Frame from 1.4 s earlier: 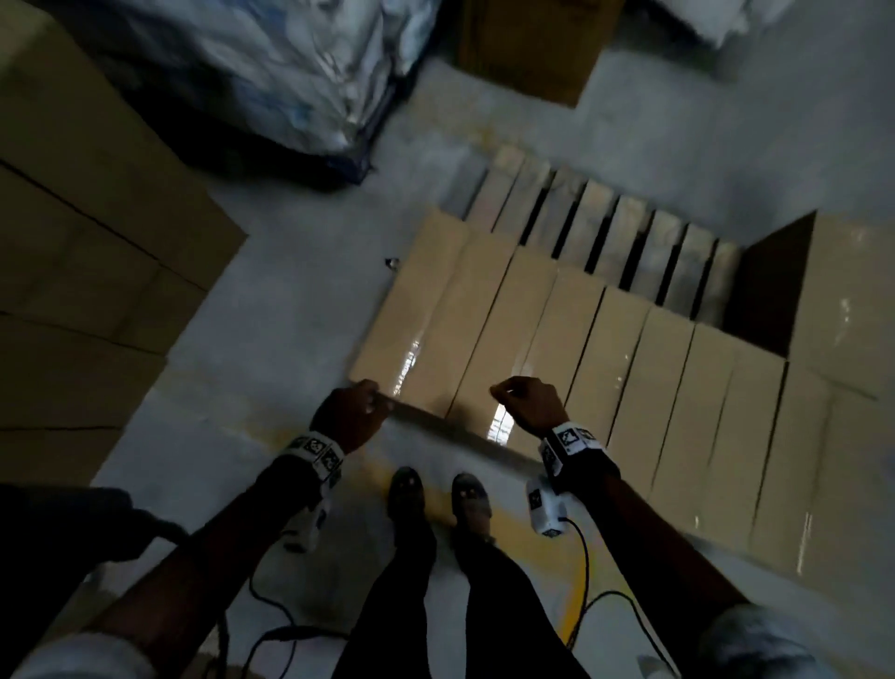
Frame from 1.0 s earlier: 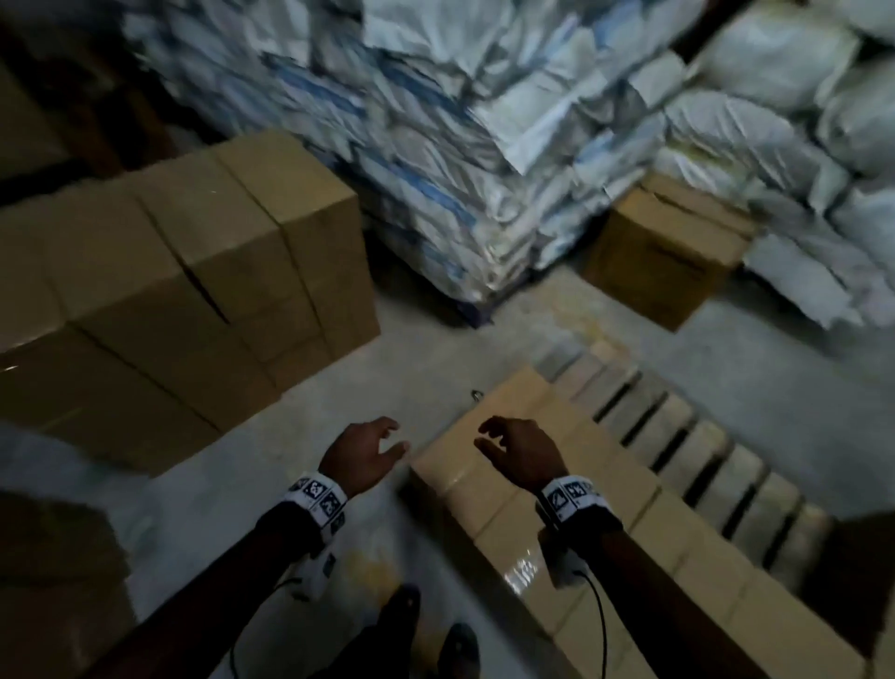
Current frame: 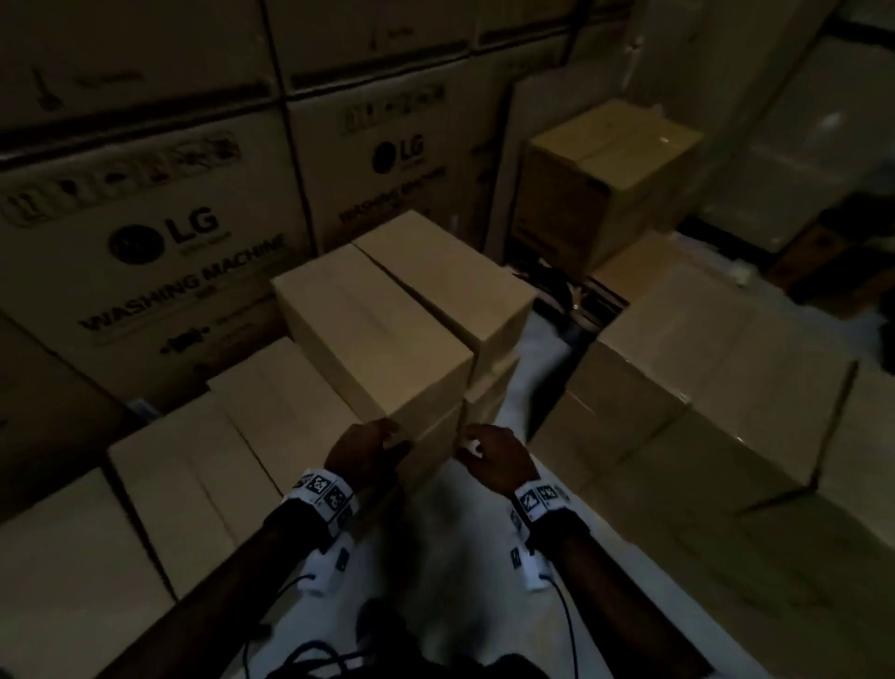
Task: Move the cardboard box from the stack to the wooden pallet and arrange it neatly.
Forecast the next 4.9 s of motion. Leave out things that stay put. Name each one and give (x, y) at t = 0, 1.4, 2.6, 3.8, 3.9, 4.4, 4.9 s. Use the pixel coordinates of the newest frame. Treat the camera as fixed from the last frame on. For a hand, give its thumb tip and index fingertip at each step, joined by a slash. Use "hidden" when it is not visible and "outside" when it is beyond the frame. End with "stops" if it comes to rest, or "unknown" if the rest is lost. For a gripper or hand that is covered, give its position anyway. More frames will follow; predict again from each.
long taped cardboard box: (373, 333) (368, 329) (231, 305) hidden hidden hidden hidden
left hand: (409, 440)/(398, 430) (405, 362)/(363, 360) (379, 336)/(288, 352) unknown
right hand: (452, 451)/(458, 444) (428, 352)/(425, 318) (381, 305)/(343, 248) unknown

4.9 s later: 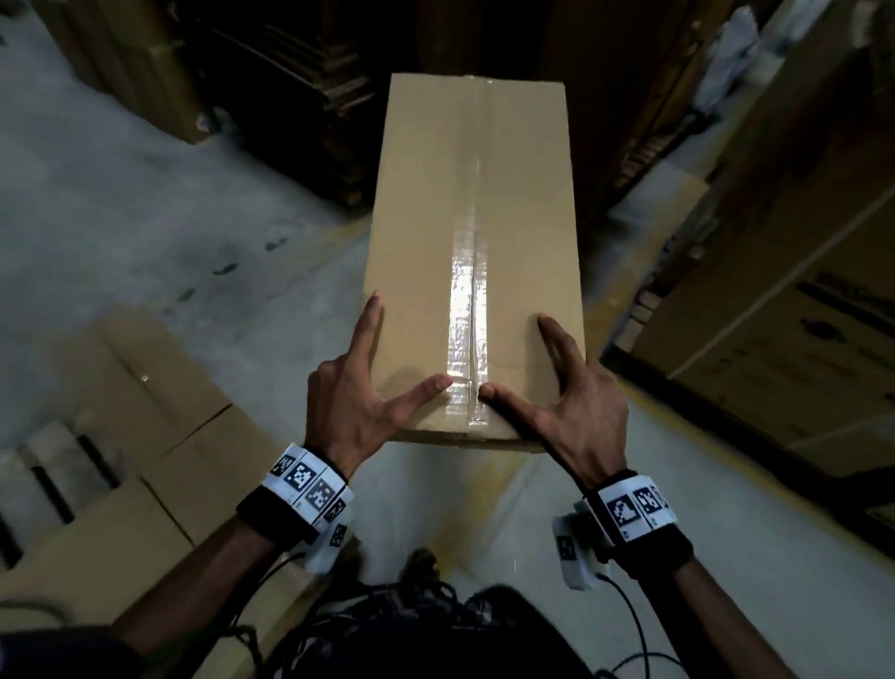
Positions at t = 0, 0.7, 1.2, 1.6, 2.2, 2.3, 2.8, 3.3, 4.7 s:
long taped cardboard box: (474, 259) (363, 43) outside outside outside outside outside outside outside
left hand: (443, 373)/(368, 287) (381, 109)/(312, 76) (245, 49)/(181, 38) (86, 8)/(12, 1) outside outside outside outside outside
right hand: (486, 388)/(546, 315) (401, 111)/(412, 74) (259, 50)/(254, 17) (99, 2)/outside outside outside outside outside outside

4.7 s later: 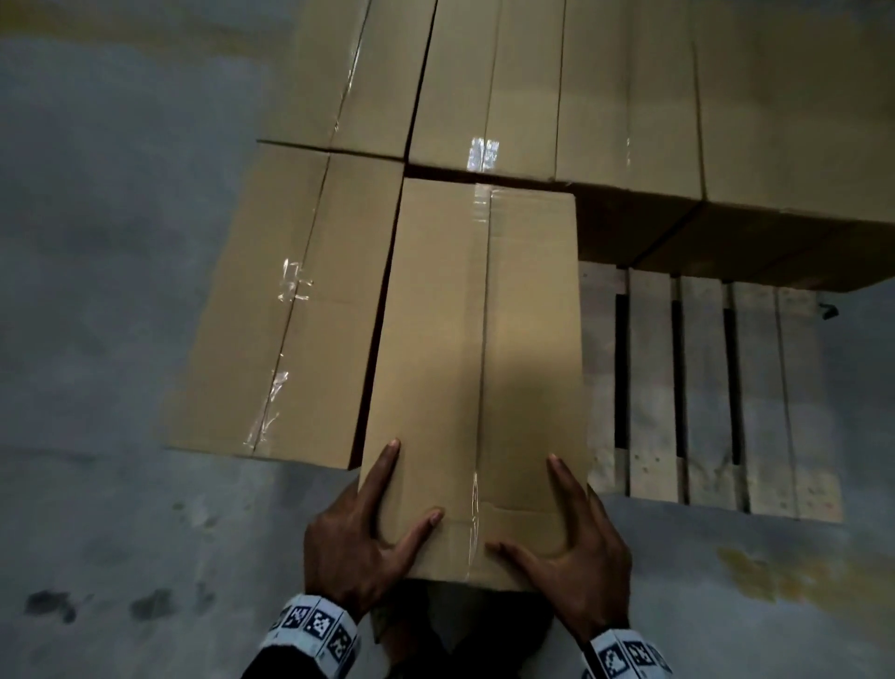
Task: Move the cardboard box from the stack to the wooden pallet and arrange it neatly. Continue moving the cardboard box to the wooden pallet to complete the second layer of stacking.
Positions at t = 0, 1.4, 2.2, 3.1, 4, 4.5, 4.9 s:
long taped cardboard box: (480, 378) (463, 351) (469, 320) (468, 314) (500, 308) stops
left hand: (439, 518)/(398, 441) (347, 532)/(344, 452) (357, 491)/(360, 412) (354, 488)/(361, 405) (399, 631)/(366, 509) unknown
right hand: (494, 549)/(552, 451) (496, 555)/(511, 466) (509, 507)/(518, 417) (507, 504)/(516, 418) (527, 586)/(552, 466) unknown

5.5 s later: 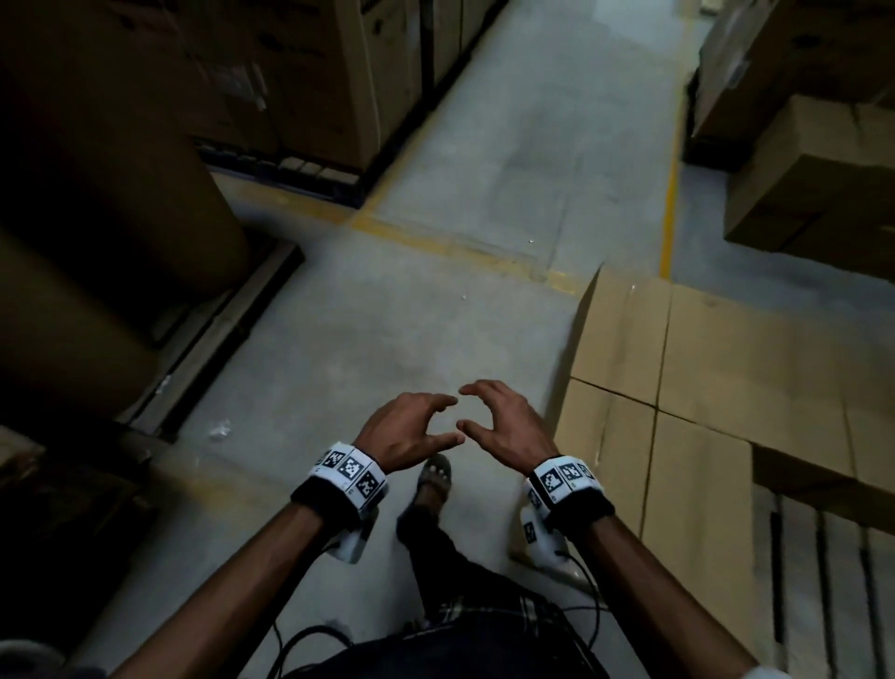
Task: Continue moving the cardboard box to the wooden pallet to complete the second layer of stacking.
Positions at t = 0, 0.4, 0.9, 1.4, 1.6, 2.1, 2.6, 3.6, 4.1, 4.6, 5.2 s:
left hand: (464, 434)/(456, 396) (452, 263)/(441, 247) (526, 154)/(520, 150) (610, 75)/(610, 76) (647, 66)/(648, 67) (777, 28)/(777, 31) outside outside outside outside outside
right hand: (459, 422)/(460, 389) (458, 269)/(464, 251) (522, 159)/(532, 152) (615, 93)/(626, 89) (650, 86)/(661, 83) (778, 47)/(791, 45) outside outside outside outside outside

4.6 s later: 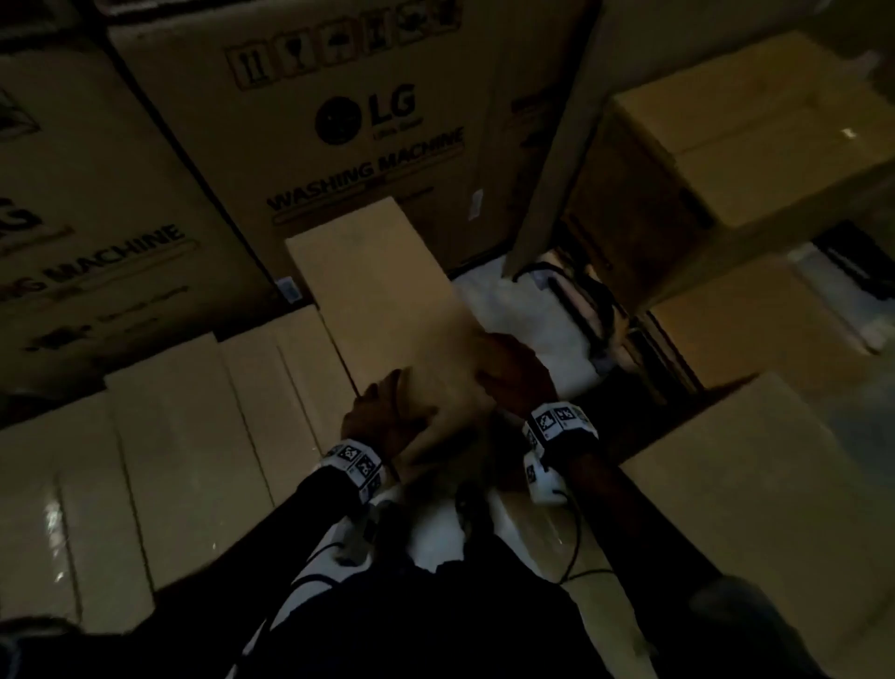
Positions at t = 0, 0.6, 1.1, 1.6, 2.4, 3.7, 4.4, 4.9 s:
long taped cardboard box: (392, 315) (385, 326) (395, 323) (280, 360) outside hidden hidden hidden
left hand: (435, 414)/(399, 366) (441, 399)/(396, 374) (448, 383)/(388, 354) (366, 450)/(261, 434) outside unknown
right hand: (470, 371)/(482, 336) (459, 376)/(462, 327) (459, 371)/(469, 319) (378, 425)/(370, 333) outside unknown

